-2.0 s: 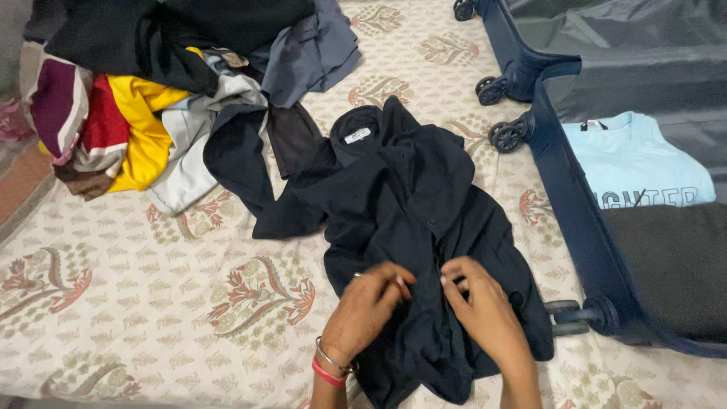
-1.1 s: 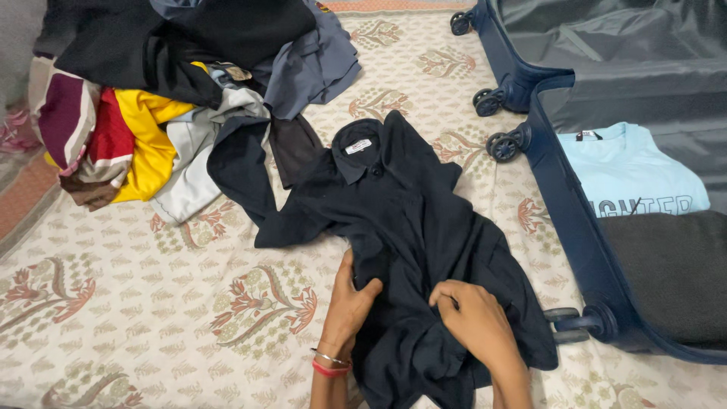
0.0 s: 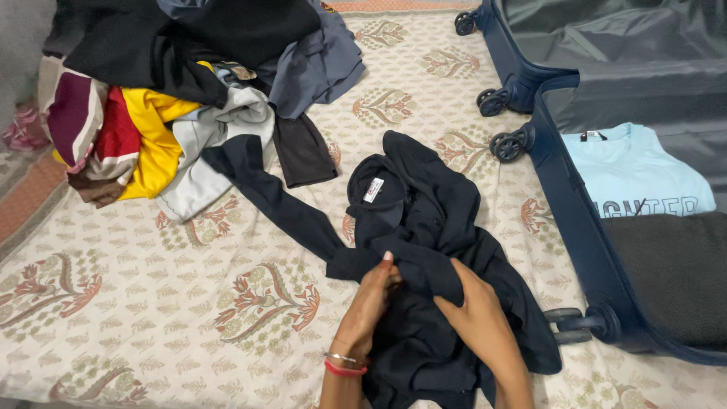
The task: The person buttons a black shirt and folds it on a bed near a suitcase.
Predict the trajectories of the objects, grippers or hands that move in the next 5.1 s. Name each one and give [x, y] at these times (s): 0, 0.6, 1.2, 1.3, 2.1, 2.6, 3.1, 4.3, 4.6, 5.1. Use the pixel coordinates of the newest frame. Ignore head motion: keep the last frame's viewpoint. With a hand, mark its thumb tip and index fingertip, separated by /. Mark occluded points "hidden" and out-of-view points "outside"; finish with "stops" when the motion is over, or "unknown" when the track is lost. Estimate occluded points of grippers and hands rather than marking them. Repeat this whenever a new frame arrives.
black button-up shirt: [429, 278] [379, 294] [381, 286] [381, 287] [389, 277] outside [379, 172] [362, 214] [362, 228] [365, 232]
left hand: [388, 257]/[405, 273] [291, 277]/[266, 249] [334, 195]/[333, 179] [360, 209]/[340, 197] [327, 179]/[313, 165] [232, 6]/outside [266, 217]/[274, 214] [190, 311]/[197, 306] [244, 271]/[216, 274] [276, 267]/[275, 272]
right hand: [435, 298]/[445, 259] [396, 289]/[398, 263] [397, 305]/[423, 277] [396, 322]/[418, 287] [434, 272]/[442, 252] [591, 56]/[655, 11] [460, 251]/[470, 227] [461, 284]/[450, 268] [483, 271]/[483, 276] [479, 264]/[475, 258]

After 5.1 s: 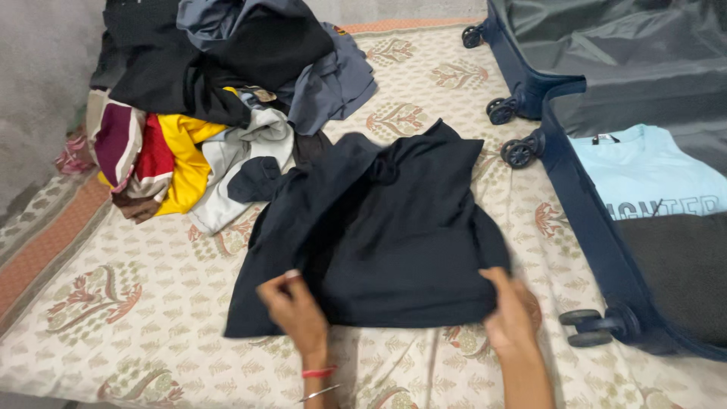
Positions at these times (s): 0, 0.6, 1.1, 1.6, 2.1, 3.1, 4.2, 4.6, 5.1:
black button-up shirt: [375, 241] [385, 254] [376, 255] [378, 243] [365, 257] [322, 245] [344, 263] [312, 233] [312, 246]
left hand: [291, 276]/[291, 281] [296, 254]/[263, 246] [232, 277]/[211, 289] [298, 279]/[266, 257] [278, 280]/[267, 282] [313, 265]/[278, 245] [229, 205]/[229, 214] [202, 223]/[179, 217] [426, 329]/[426, 275]
right hand: [487, 270]/[484, 265] [503, 263]/[502, 253] [467, 253]/[477, 256] [312, 199]/[320, 195] [295, 216]/[279, 201] [273, 179]/[290, 180] [352, 177]/[365, 176] [324, 129]/[337, 138] [466, 192]/[481, 220]

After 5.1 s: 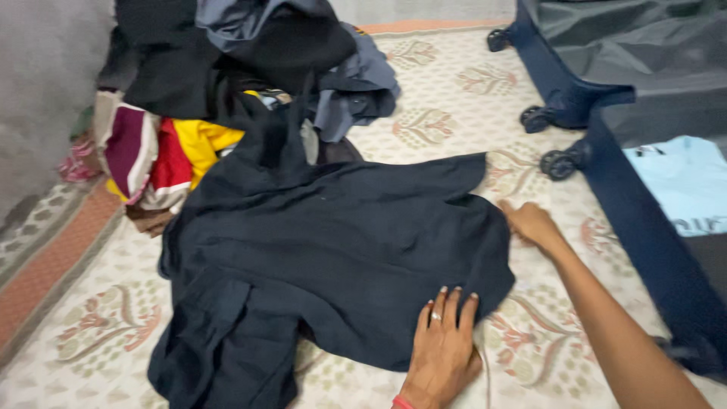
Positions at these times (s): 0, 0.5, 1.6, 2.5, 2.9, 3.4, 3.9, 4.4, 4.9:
black button-up shirt: [341, 259] [364, 259] [327, 252] [358, 244] [369, 247] [380, 255] [388, 259] [384, 267] [379, 264]
left hand: [477, 354]/[476, 297] [487, 322]/[476, 321] [390, 301]/[394, 297] [382, 296]/[386, 287] [511, 323]/[495, 299] [546, 338]/[534, 309] [590, 383]/[586, 352] [594, 403]/[589, 372] [576, 381]/[572, 376]
right hand: [499, 202]/[514, 231] [544, 281]/[554, 285] [456, 186]/[457, 176] [503, 170]/[519, 163] [536, 175]/[551, 178] [507, 248]/[505, 252] [532, 239]/[537, 243] [559, 207]/[571, 198] [479, 175]/[511, 189]

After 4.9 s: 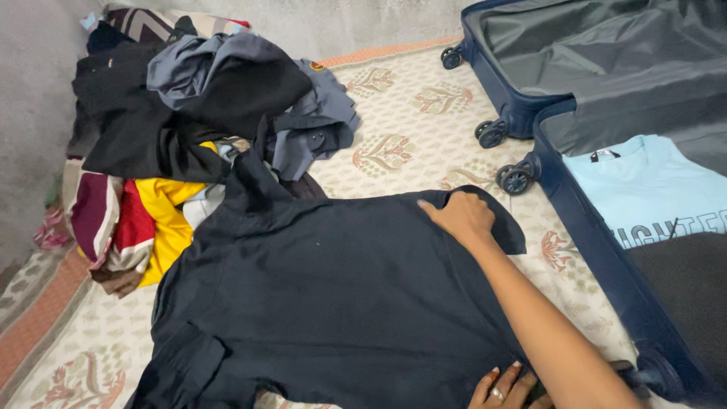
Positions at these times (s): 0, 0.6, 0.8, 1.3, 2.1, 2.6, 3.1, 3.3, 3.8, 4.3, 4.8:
black button-up shirt: [335, 298] [340, 299] [343, 297] [340, 296] [353, 275] [354, 267] [360, 266] [350, 272] [334, 280] [332, 285] [329, 292]
left hand: [542, 403]/[540, 397] [540, 385]/[536, 372] [537, 389]/[536, 377] [467, 338]/[470, 332] [305, 189]/[302, 185] [340, 214]/[320, 188] [325, 313]/[310, 290] [227, 317]/[203, 303] outside outside/[231, 387] outside
right hand: [425, 198]/[462, 207] [469, 178]/[475, 167] [469, 182]/[475, 173] [438, 206]/[453, 182] [433, 188]/[436, 177] [447, 190]/[451, 159] [454, 269]/[471, 241] [406, 300]/[417, 277] [326, 381]/[321, 356] [300, 387]/[299, 370] outside/[294, 402]

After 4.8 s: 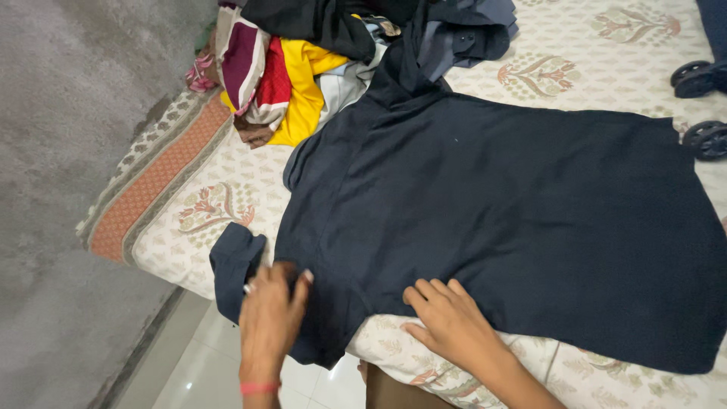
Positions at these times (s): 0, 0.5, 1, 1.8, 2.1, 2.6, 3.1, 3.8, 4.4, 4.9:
black button-up shirt: [471, 214] [477, 218] [461, 215] [487, 215] [495, 226] [486, 225] [479, 216] [468, 189] [470, 181] [468, 174]
left hand: [307, 276]/[290, 274] [303, 181]/[286, 187] [304, 216]/[272, 226] [398, 297]/[398, 285] [388, 324]/[399, 313] [464, 349]/[504, 322] [302, 249]/[279, 229] [289, 166]/[296, 178] [398, 235]/[396, 239] [402, 219]/[411, 231]
right hand: [405, 327]/[410, 303] [409, 320]/[393, 301] [457, 315]/[465, 291] [726, 366]/[715, 342] outside [683, 373]/[651, 342] [649, 374]/[625, 320] [668, 258]/[652, 246] [672, 261]/[662, 267] [644, 281]/[650, 286]

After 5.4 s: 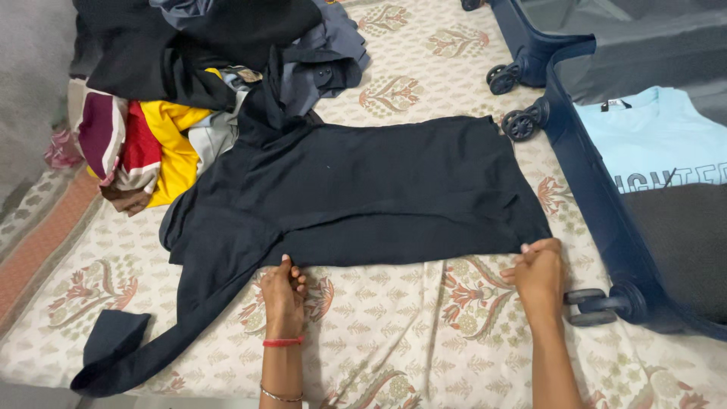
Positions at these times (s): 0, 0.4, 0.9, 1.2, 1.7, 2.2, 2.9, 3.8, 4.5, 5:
black button-up shirt: [343, 197] [342, 199] [342, 198] [344, 203] [341, 204] [333, 202] [336, 205] [356, 229] [356, 228] [325, 235]
left hand: [285, 255]/[291, 269] [290, 264]/[292, 278] [298, 266]/[302, 280] [312, 246]/[304, 253] [279, 254]/[282, 250] [292, 196]/[292, 197] [401, 273]/[391, 224] [367, 304]/[373, 258] [192, 252]/[169, 261] [255, 286]/[217, 276]
right hand: [522, 245]/[528, 248] [530, 235]/[541, 240] [523, 194]/[538, 199] [507, 207]/[507, 193] [532, 230]/[539, 231] [500, 185]/[503, 187] [535, 244]/[545, 233] [554, 274]/[520, 222] [409, 285]/[406, 254] [486, 267]/[505, 253]

